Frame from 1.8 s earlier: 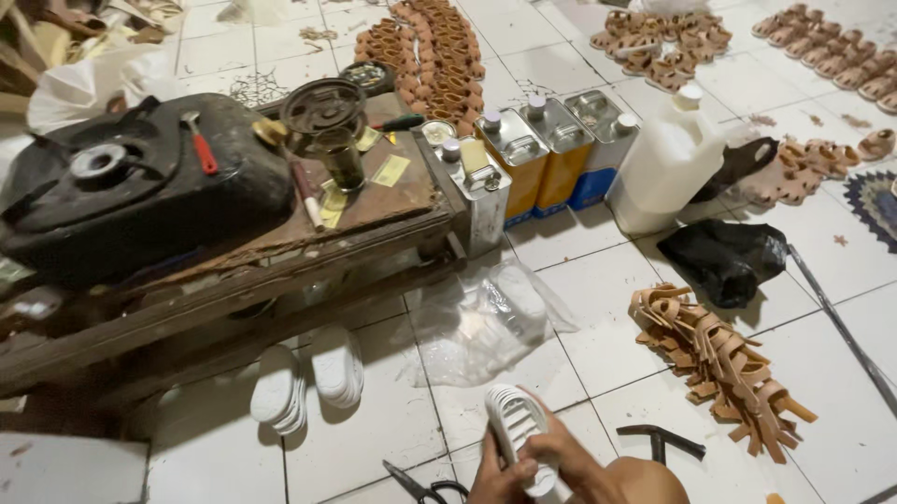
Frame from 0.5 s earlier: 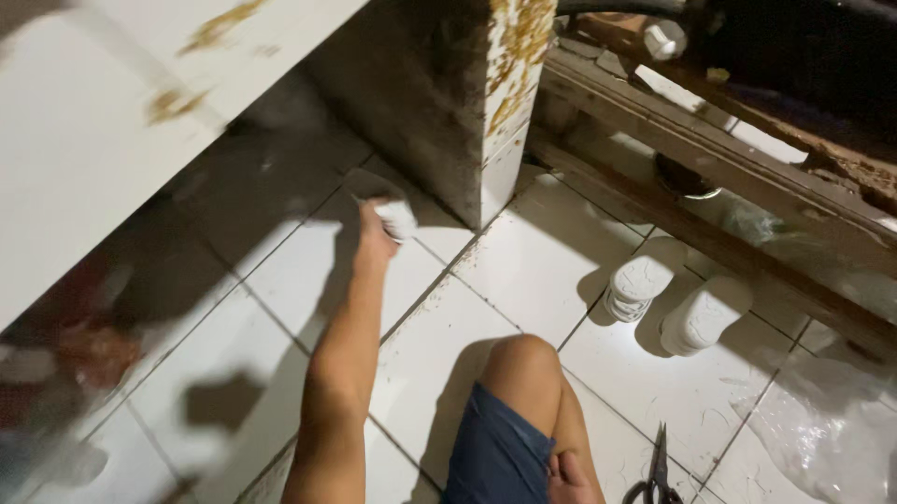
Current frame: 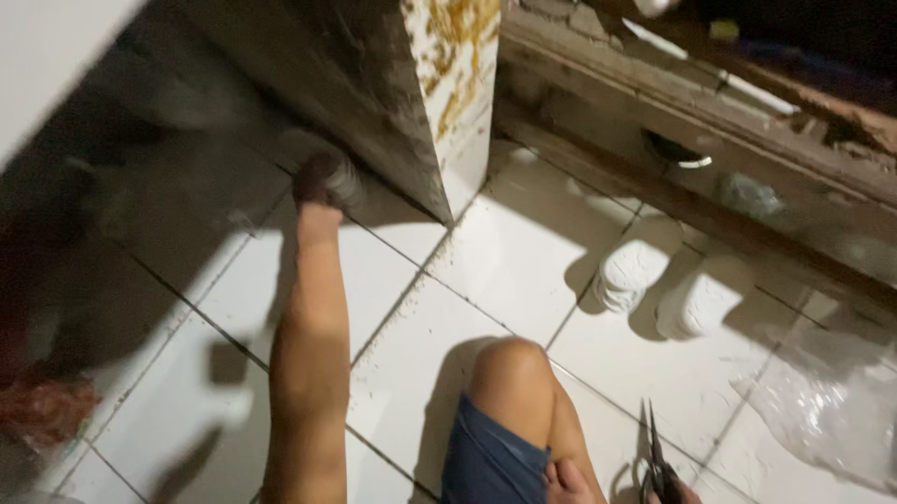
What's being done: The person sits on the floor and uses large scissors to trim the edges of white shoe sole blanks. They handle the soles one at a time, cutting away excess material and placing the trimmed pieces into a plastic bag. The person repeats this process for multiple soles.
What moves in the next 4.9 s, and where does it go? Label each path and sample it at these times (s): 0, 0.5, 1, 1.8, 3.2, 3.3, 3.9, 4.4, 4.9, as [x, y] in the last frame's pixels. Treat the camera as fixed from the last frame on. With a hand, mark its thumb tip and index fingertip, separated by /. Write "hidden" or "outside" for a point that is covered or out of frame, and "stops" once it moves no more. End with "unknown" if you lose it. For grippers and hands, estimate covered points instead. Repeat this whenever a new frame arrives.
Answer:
large black scissors: [657, 462] [683, 497] [665, 503] [661, 484] stops
clear plastic bag: [830, 406] [830, 406] [830, 406] [840, 424] [753, 435] [735, 425] [702, 422] [647, 451] [614, 480]
stack of white sole blanks: outside outside outside outside [834, 443] [825, 443] [756, 429] [761, 488] outside
left hand: [303, 122]/[322, 118] [452, 262]/[445, 241] [673, 453]/[677, 432] [783, 431]/[778, 415] outside/[844, 466] [881, 472]/[826, 459] [737, 431]/[733, 436] [747, 501]/[769, 502] outside/[709, 496]
right hand: [528, 447]/[546, 420] [657, 498]/[681, 481] outside [712, 490]/[739, 482] outside/[867, 478] outside/[869, 478] outside outside outside

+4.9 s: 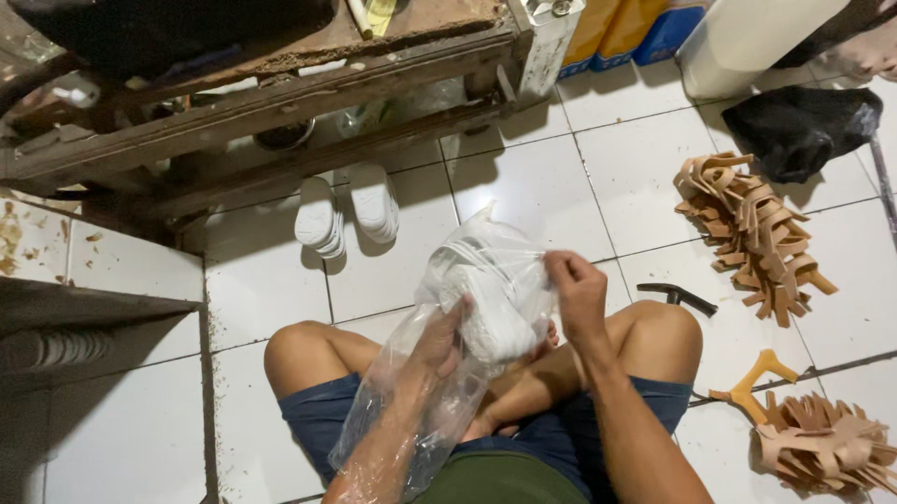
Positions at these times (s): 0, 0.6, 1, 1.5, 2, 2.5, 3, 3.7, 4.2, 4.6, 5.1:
clear plastic bag: [448, 336] [474, 323] [475, 313] [691, 159] [654, 182] [406, 285] [374, 379] [378, 368] [390, 383] [430, 291] [300, 466]
stack of white sole blanks: [488, 301] [497, 302] [490, 288] [427, 298] [397, 284] stops
crumpled plastic bag bundle: hidden hidden hidden hidden hidden hidden hidden hidden [241, 444] [245, 473] [192, 492]
left hand: [470, 299]/[484, 287] [496, 306]/[500, 284] [475, 293]/[480, 270] [428, 292]/[423, 275] [396, 285]/[354, 252] [419, 290]/[429, 277] [91, 372]/[84, 364] outside [229, 443]/[232, 449] [228, 499]/[179, 481] [272, 415]/[274, 392]
right hand: [552, 252]/[546, 251] [589, 194]/[585, 192] [572, 241]/[570, 241] [775, 147]/[768, 144] [721, 188]/[702, 184] [433, 305]/[418, 243] [400, 356]/[383, 343] [390, 346]/[385, 335] [413, 372]/[408, 353] [450, 296]/[435, 268] [307, 401]/[289, 404]

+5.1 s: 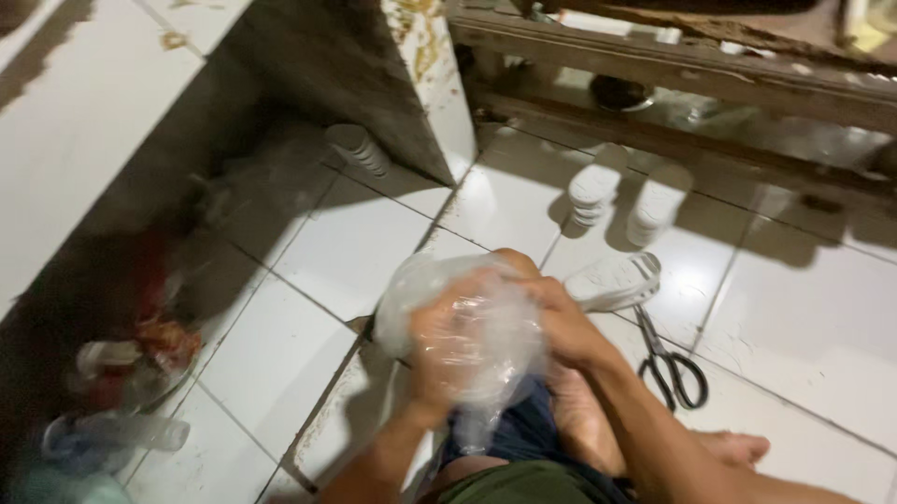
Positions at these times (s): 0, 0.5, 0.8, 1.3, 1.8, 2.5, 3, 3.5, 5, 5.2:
clear plastic bag: [484, 347] [543, 330] [533, 317] [309, 165] [601, 323] [528, 301] [505, 348] [735, 449] [763, 409] [797, 420]
crumpled plastic bag bundle: [411, 297] [431, 275] [450, 279] [327, 216] hidden hidden hidden hidden hidden hidden
clear plastic bag: [266, 182] [266, 182] [266, 182] [266, 182] [266, 182] [631, 240] [552, 323] outside outside outside
left hand: [492, 295]/[501, 281] [507, 352]/[520, 283] [472, 319]/[506, 273] [328, 204]/[331, 210] [345, 178]/[318, 171] [580, 405]/[595, 383] [516, 174]/[518, 167] [580, 468]/[633, 410] [756, 390]/[758, 374] [698, 383]/[718, 366]
right hand: [495, 306]/[480, 297] [498, 289]/[502, 283] [499, 286]/[507, 282] [593, 336]/[598, 300] [600, 350]/[622, 316] [572, 311]/[617, 253] [540, 398]/[552, 338] outside outside outside

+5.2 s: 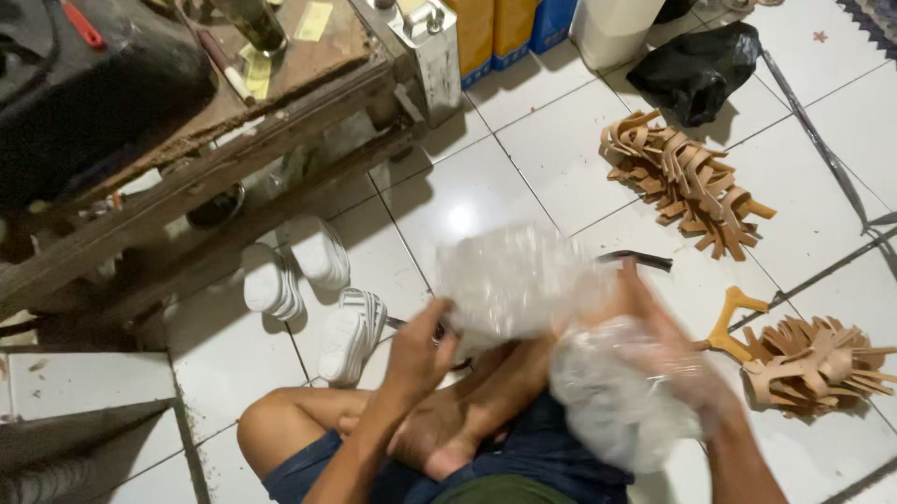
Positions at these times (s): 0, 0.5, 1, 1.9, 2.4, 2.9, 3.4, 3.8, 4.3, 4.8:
large black scissors: [397, 323] [397, 323] [397, 323] [397, 323] [397, 323] [397, 323] [397, 323] [397, 323] [397, 323] [422, 343]
clear plastic bag: [512, 284] [468, 282] [479, 269] [471, 285] [448, 283] hidden hidden hidden hidden hidden
clear plastic bag: [628, 392] [508, 379] [713, 350] [547, 290] [524, 286] [531, 317] [603, 317] [471, 290] outside hidden
left hand: [460, 328]/[454, 306] [485, 298]/[458, 303] [423, 283]/[426, 269] [549, 336]/[540, 282] [598, 330]/[596, 306] [643, 380]/[639, 366] [507, 349]/[490, 263] [408, 395]/[321, 363] outside [360, 346]/[333, 328]
right hand: [605, 354]/[613, 275] [509, 338]/[497, 310] [713, 308]/[727, 259] [522, 289]/[511, 260] [512, 302]/[499, 272] [474, 285]/[465, 256] [494, 282]/[474, 261] [497, 345]/[455, 338] [471, 316]/[460, 305] [449, 339]/[449, 319]

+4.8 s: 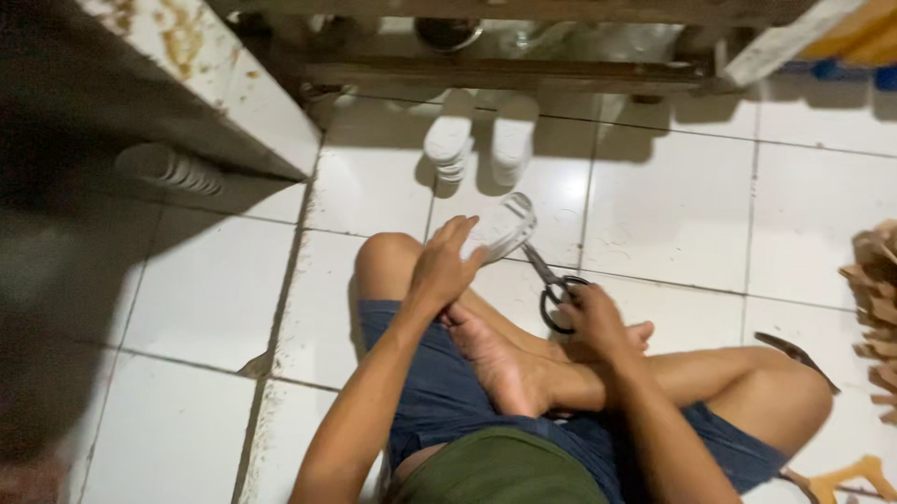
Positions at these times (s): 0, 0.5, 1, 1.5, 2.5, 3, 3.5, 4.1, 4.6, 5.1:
large black scissors: [555, 287] [581, 271] [522, 206] [641, 304] [686, 363] [667, 359] [669, 333] [672, 326] [690, 336] [749, 345]
stack of white sole blanks: [499, 230] [507, 226] [467, 195] [471, 202] stops
single white sole: hidden hidden hidden hidden [562, 273] [573, 294] [567, 339] [546, 355] [532, 355] [516, 350]
left hand: [483, 245]/[472, 213] [475, 263]/[491, 196] [436, 235]/[452, 164] [522, 265]/[514, 237] [517, 247]/[537, 193] [544, 286]/[552, 227] [539, 296]/[564, 264] [536, 284]/[579, 317] [548, 275]/[571, 343] [552, 304]/[585, 336]
right hand: [558, 298]/[567, 281] [540, 267]/[548, 271] [482, 208]/[489, 211] [604, 310]/[591, 320] [598, 405]/[636, 370] [599, 394]/[623, 365] [615, 374]/[641, 353] [627, 368]/[644, 346] [618, 379]/[661, 368] [617, 375]/[621, 354]

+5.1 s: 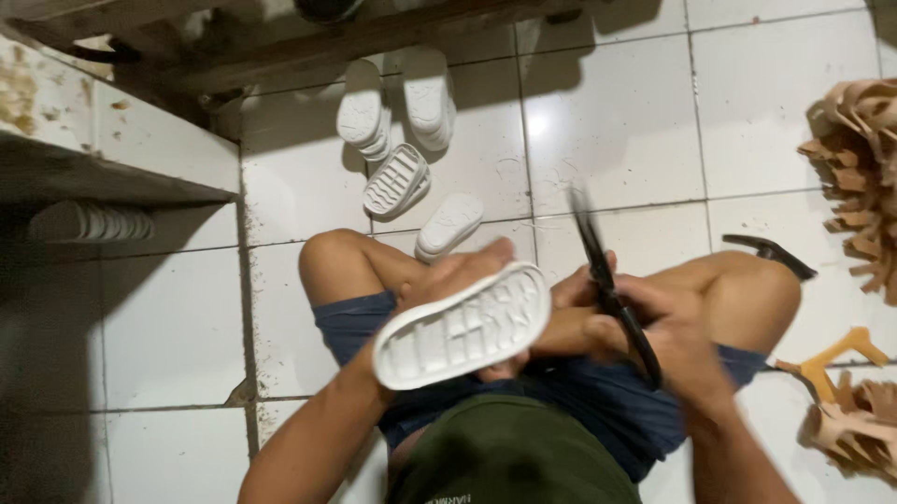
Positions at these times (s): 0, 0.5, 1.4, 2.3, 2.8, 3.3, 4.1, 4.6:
large black scissors: [610, 297] [590, 286] [572, 328] [596, 326] [561, 307] [611, 271] [584, 305] [586, 297]
single white sole: [462, 326] [466, 286] [482, 330] [450, 288] [497, 301] [531, 279] [526, 319] [469, 353]
left hand: [484, 272]/[532, 292] [525, 326]/[497, 223] [547, 326]/[478, 249] [494, 354]/[476, 245] [514, 383]/[524, 305] [497, 314]/[504, 205] [484, 287]/[486, 228] [460, 265]/[505, 292]
right hand: [568, 325]/[571, 301] [564, 315]/[571, 296] [562, 366]/[591, 344] [591, 366]/[624, 338] [568, 346]/[593, 309] [574, 304]/[556, 306] [592, 339]/[616, 314] [590, 334]/[631, 311]

